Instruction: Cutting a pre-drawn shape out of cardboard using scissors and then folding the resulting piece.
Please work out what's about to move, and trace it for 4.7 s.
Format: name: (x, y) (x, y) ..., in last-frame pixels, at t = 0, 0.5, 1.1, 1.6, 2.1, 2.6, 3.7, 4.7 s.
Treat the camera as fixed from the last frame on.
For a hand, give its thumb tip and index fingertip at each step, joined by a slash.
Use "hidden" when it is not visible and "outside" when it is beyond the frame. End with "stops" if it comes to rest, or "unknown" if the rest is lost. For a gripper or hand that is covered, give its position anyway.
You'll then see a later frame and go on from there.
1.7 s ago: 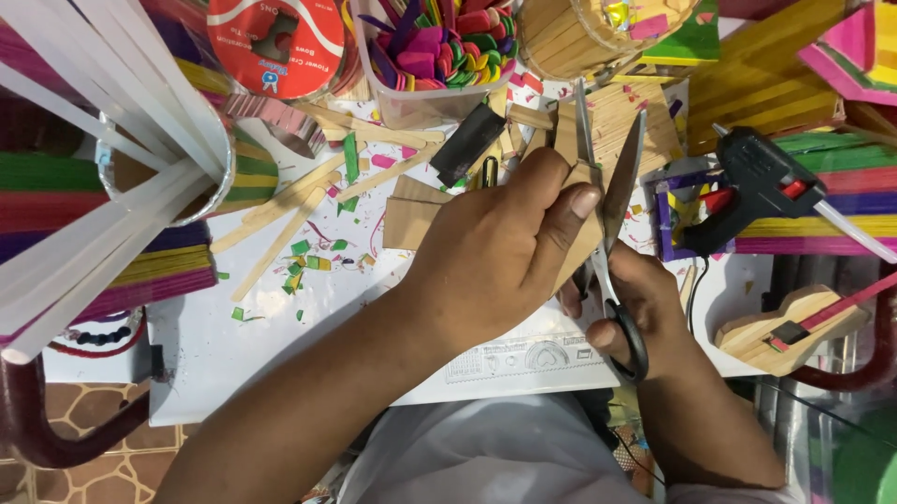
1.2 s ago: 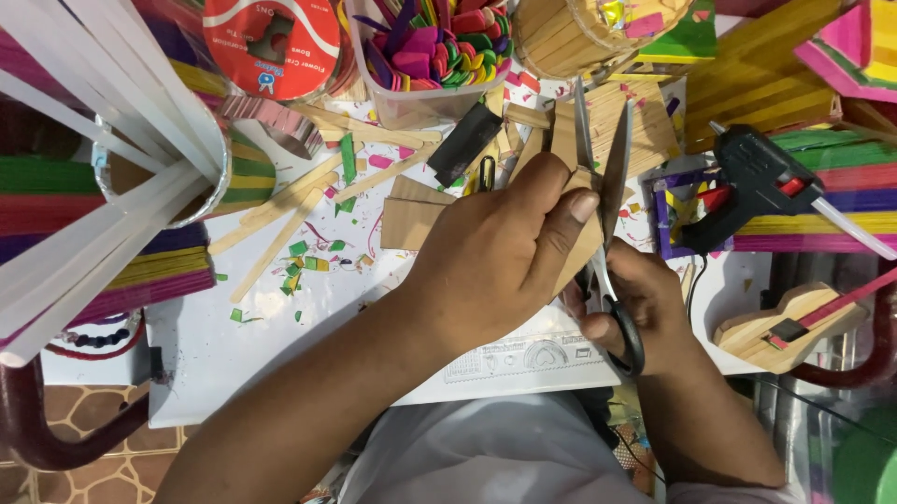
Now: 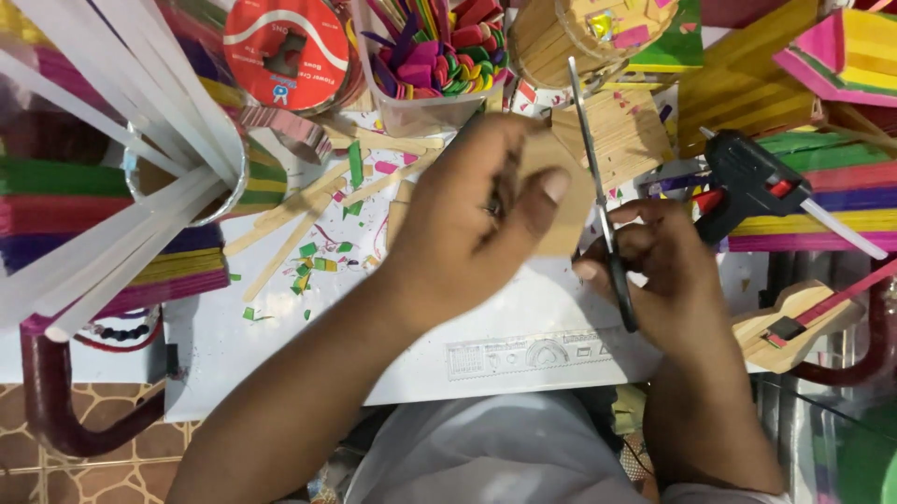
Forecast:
black-handled scissors: (603, 213) (578, 221) (600, 198) stops
house-shaped cardboard cutout: (549, 193) (528, 197) (597, 202) (608, 185) (628, 212) (625, 213) (609, 231) (634, 263)
house-shaped wood-faced template: (406, 221) (406, 221) (437, 221) (450, 221) (569, 221) (618, 214) (602, 232) (626, 264)
left hand: (554, 181)/(543, 145) (505, 179)/(471, 166) (564, 236)/(570, 174) (415, 232)/(433, 191) (571, 210)/(535, 195) (594, 242)/(614, 173) (592, 272)/(609, 198) (619, 299)/(647, 268)
right hand: (582, 271)/(618, 222) (599, 268)/(616, 221) (594, 237)/(642, 162) (595, 229)/(641, 147) (658, 229)/(660, 205) (646, 221)/(640, 171) (598, 269)/(635, 181) (620, 270)/(632, 197)

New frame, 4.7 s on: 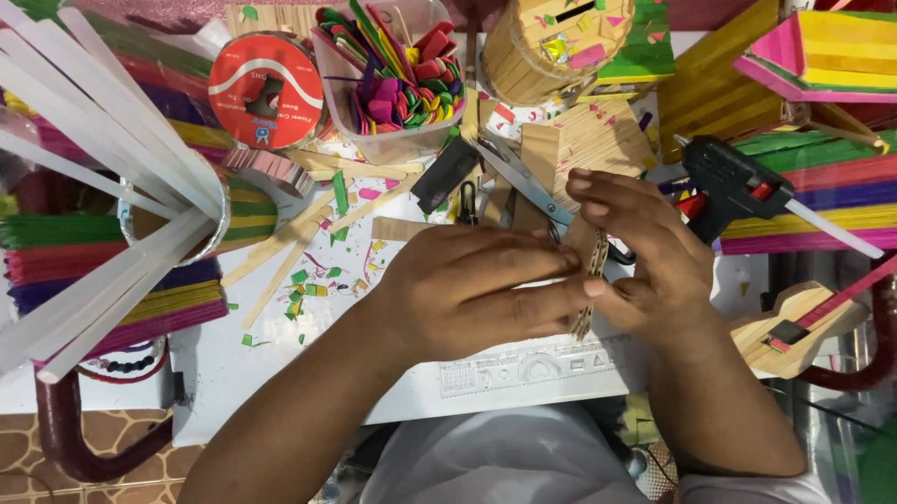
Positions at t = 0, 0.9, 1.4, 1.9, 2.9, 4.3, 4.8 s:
house-shaped cardboard cutout: (591, 280) (564, 236) (557, 225) (565, 248) (575, 253) (602, 231) (604, 224)
house-shaped wood-faced template: (587, 280) (561, 237) (554, 228) (565, 248) (575, 253) (603, 234) (606, 227)
left hand: (576, 317)/(596, 286) (561, 276)/(552, 196) (528, 224)/(527, 168) (547, 285)/(550, 206) (559, 272)/(556, 214) (563, 245)/(573, 217) (566, 253)/(576, 214)
right hand: (583, 286)/(592, 214) (561, 281)/(607, 221) (599, 289)/(595, 236) (610, 269)/(601, 261) (625, 283)/(651, 205) (653, 209)/(668, 185) (654, 201)/(667, 181)

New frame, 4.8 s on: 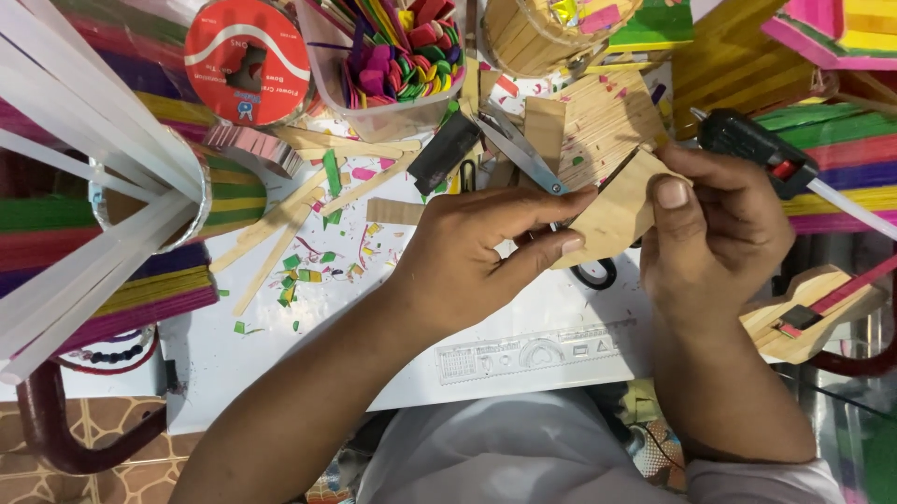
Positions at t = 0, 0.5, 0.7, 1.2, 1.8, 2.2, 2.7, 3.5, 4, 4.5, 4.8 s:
house-shaped cardboard cutout: (614, 207) (611, 228) (589, 234) (543, 164) (542, 181) (526, 187) (517, 181) (587, 218) (586, 205) (551, 189) (496, 156)
house-shaped wood-faced template: (617, 210) (611, 231) (591, 235) (546, 162) (543, 178) (526, 183) (517, 178) (588, 221) (587, 200) (553, 184) (498, 153)
left hand: (574, 239)/(585, 196) (571, 242)/(596, 221) (575, 260)/(580, 198) (542, 197)/(531, 188) (561, 223)/(557, 180) (555, 218)/(555, 199) (541, 209)/(535, 177) (563, 274)/(538, 233) (512, 216)/(515, 193) (541, 212)/(518, 151) (520, 172)/(522, 165)
right hand: (669, 182)/(684, 160) (662, 223)/(680, 211) (638, 225)/(656, 208) (572, 248)/(588, 228) (599, 248)/(608, 234) (606, 241)/(614, 204) (598, 247)/(622, 197) (623, 241)/(620, 226) (618, 254)/(632, 226) (587, 233)/(581, 219) (614, 225)/(595, 184)

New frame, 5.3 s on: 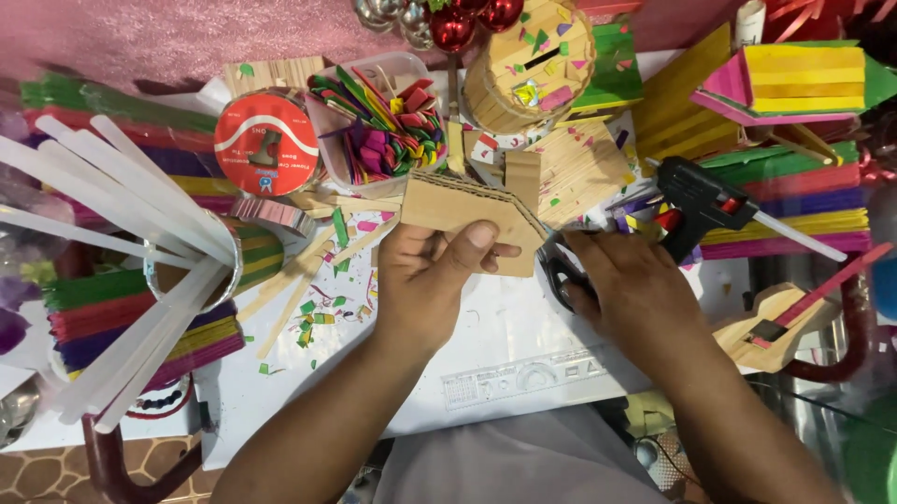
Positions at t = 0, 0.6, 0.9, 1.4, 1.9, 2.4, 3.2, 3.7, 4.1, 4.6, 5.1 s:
black-handled scissors: (547, 238) (656, 277) (632, 226) (619, 197) (609, 204) (616, 200) (664, 224) (648, 195) (652, 230) (642, 249) (647, 225)
house-shaped cardboard cutout: (469, 220) (464, 211) (487, 225) (522, 247) (518, 262) (535, 279) (545, 243) (550, 248) (538, 256) (511, 237) (522, 257)
house-shaped wood-faced template: (471, 216) (465, 208) (489, 222) (522, 247) (518, 262) (535, 279) (545, 242) (550, 248) (538, 254) (511, 234) (522, 253)
left hand: (484, 231)/(486, 217) (475, 231)/(466, 199) (510, 245)/(496, 203) (552, 307)/(492, 176) (556, 316)/(516, 220) (543, 339)/(544, 266) (490, 246)/(497, 224) (528, 286)/(510, 241) (543, 328)/(529, 218) (520, 243)/(517, 221) (537, 279)/(518, 212)
right hand: (571, 289)/(569, 234) (609, 335)/(622, 278) (561, 291)/(588, 234) (565, 263)/(574, 208) (561, 275)/(565, 215) (573, 280)/(571, 220) (581, 264)/(620, 205) (582, 255)/(600, 198) (577, 274)/(607, 214) (563, 279)/(604, 228) (574, 275)/(597, 221)

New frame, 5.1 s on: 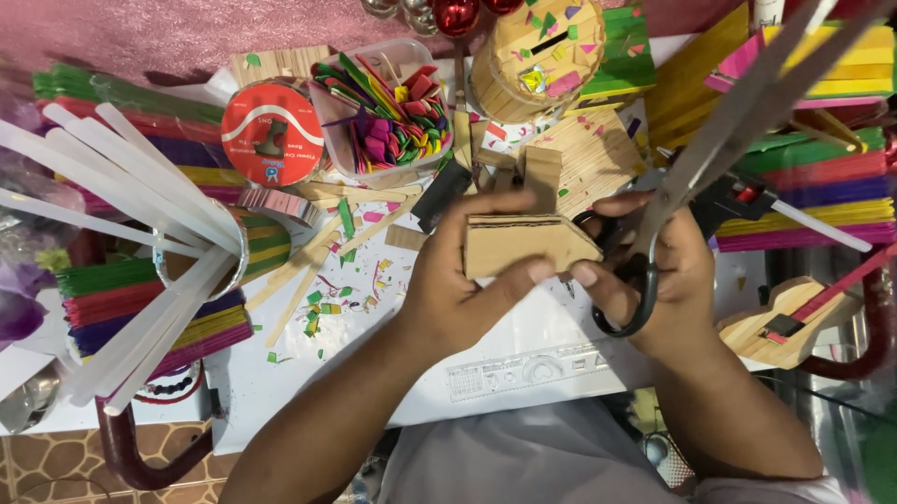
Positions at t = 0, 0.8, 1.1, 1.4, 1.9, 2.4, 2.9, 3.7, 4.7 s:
black-handled scissors: (656, 214) (636, 235) (626, 231) (610, 249) (585, 272) (586, 267) (580, 266) (652, 252) (674, 208)
house-shaped cardboard cutout: (527, 246) (533, 258) (542, 257) (530, 246) (526, 237) (526, 234) (520, 235) (562, 303) (561, 271)
house-shaped wood-faced template: (527, 242) (533, 258) (542, 257) (530, 246) (526, 237) (526, 234) (520, 235) (562, 303) (561, 271)
left hand: (541, 268)/(523, 201) (548, 281)/(546, 221) (547, 256)/(564, 231) (528, 259)/(544, 215) (533, 247)/(539, 204) (535, 247)/(538, 201) (531, 246)/(535, 199) (564, 318)/(584, 276) (548, 316)/(537, 233)
right hand: (580, 265)/(605, 210) (571, 288)/(595, 225) (566, 280)/(587, 222) (589, 317)/(583, 251) (590, 352)/(560, 291) (582, 347)/(563, 287) (576, 344)/(560, 290) (617, 332)/(600, 256) (608, 269)/(623, 213)

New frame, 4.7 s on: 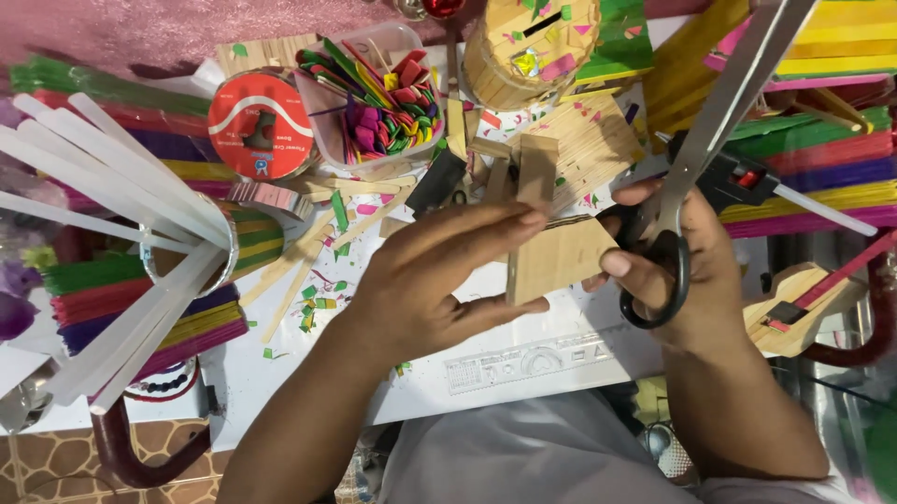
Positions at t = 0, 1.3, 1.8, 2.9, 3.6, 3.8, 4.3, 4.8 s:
black-handled scissors: (673, 193) (664, 213) (642, 253) (603, 235) (586, 215) stops
house-shaped cardboard cutout: (558, 260) (536, 296) (498, 260) (419, 240) (477, 238) (490, 228) (532, 219) (532, 248)
house-shaped wood-faced template: (558, 260) (536, 297) (498, 254) (421, 238) (478, 236) (490, 227) (532, 217) (533, 250)
left hand: (544, 307)/(532, 221) (568, 346)/(555, 234) (496, 261)/(525, 238) (352, 168)/(415, 194) (399, 193)/(455, 195) (394, 206)/(456, 191) (492, 286)/(452, 131) (529, 319)/(447, 246)
right hand: (606, 257)/(621, 200) (589, 284)/(608, 223) (550, 286)/(590, 237) (601, 279)/(633, 228) (506, 306)/(552, 225) (520, 284)/(559, 218) (568, 268)/(619, 211) (576, 283)/(602, 218)

